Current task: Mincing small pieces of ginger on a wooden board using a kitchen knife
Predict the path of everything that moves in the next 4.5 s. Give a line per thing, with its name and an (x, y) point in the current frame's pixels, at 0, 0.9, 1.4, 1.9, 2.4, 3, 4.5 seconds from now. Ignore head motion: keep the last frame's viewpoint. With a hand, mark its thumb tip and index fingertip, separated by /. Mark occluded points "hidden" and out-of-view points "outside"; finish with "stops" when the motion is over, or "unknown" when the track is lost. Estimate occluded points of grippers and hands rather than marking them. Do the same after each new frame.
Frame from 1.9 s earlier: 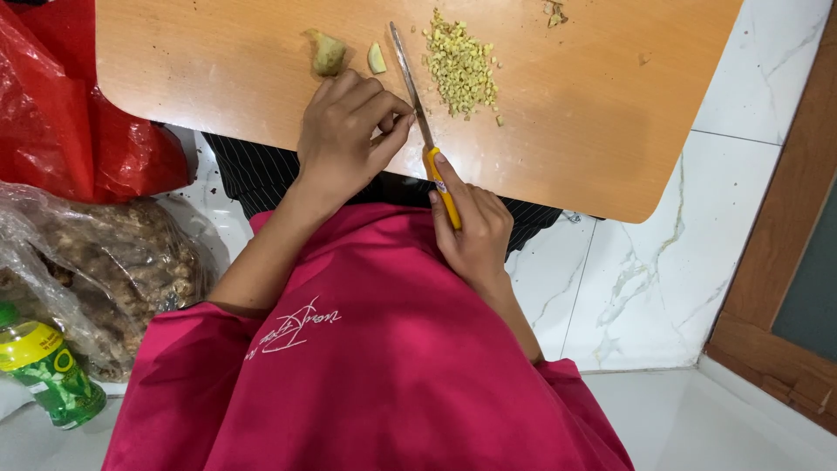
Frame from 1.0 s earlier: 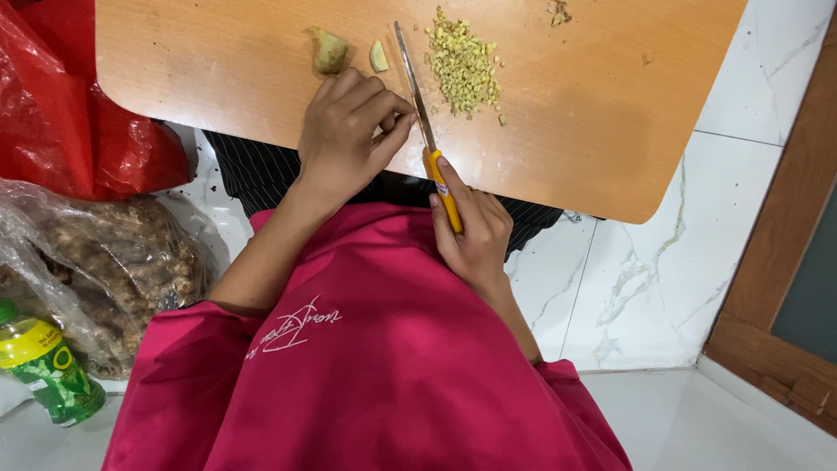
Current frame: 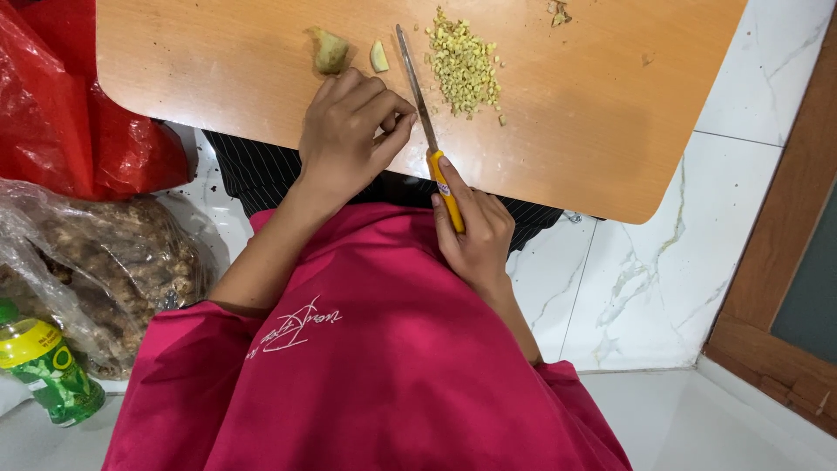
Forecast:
left hand: (409, 110)/(403, 116) (410, 113)/(404, 118) (409, 111)/(403, 117) (409, 110)/(403, 118) (408, 116)/(410, 114) (407, 114)/(404, 118) (400, 108)/(418, 84)

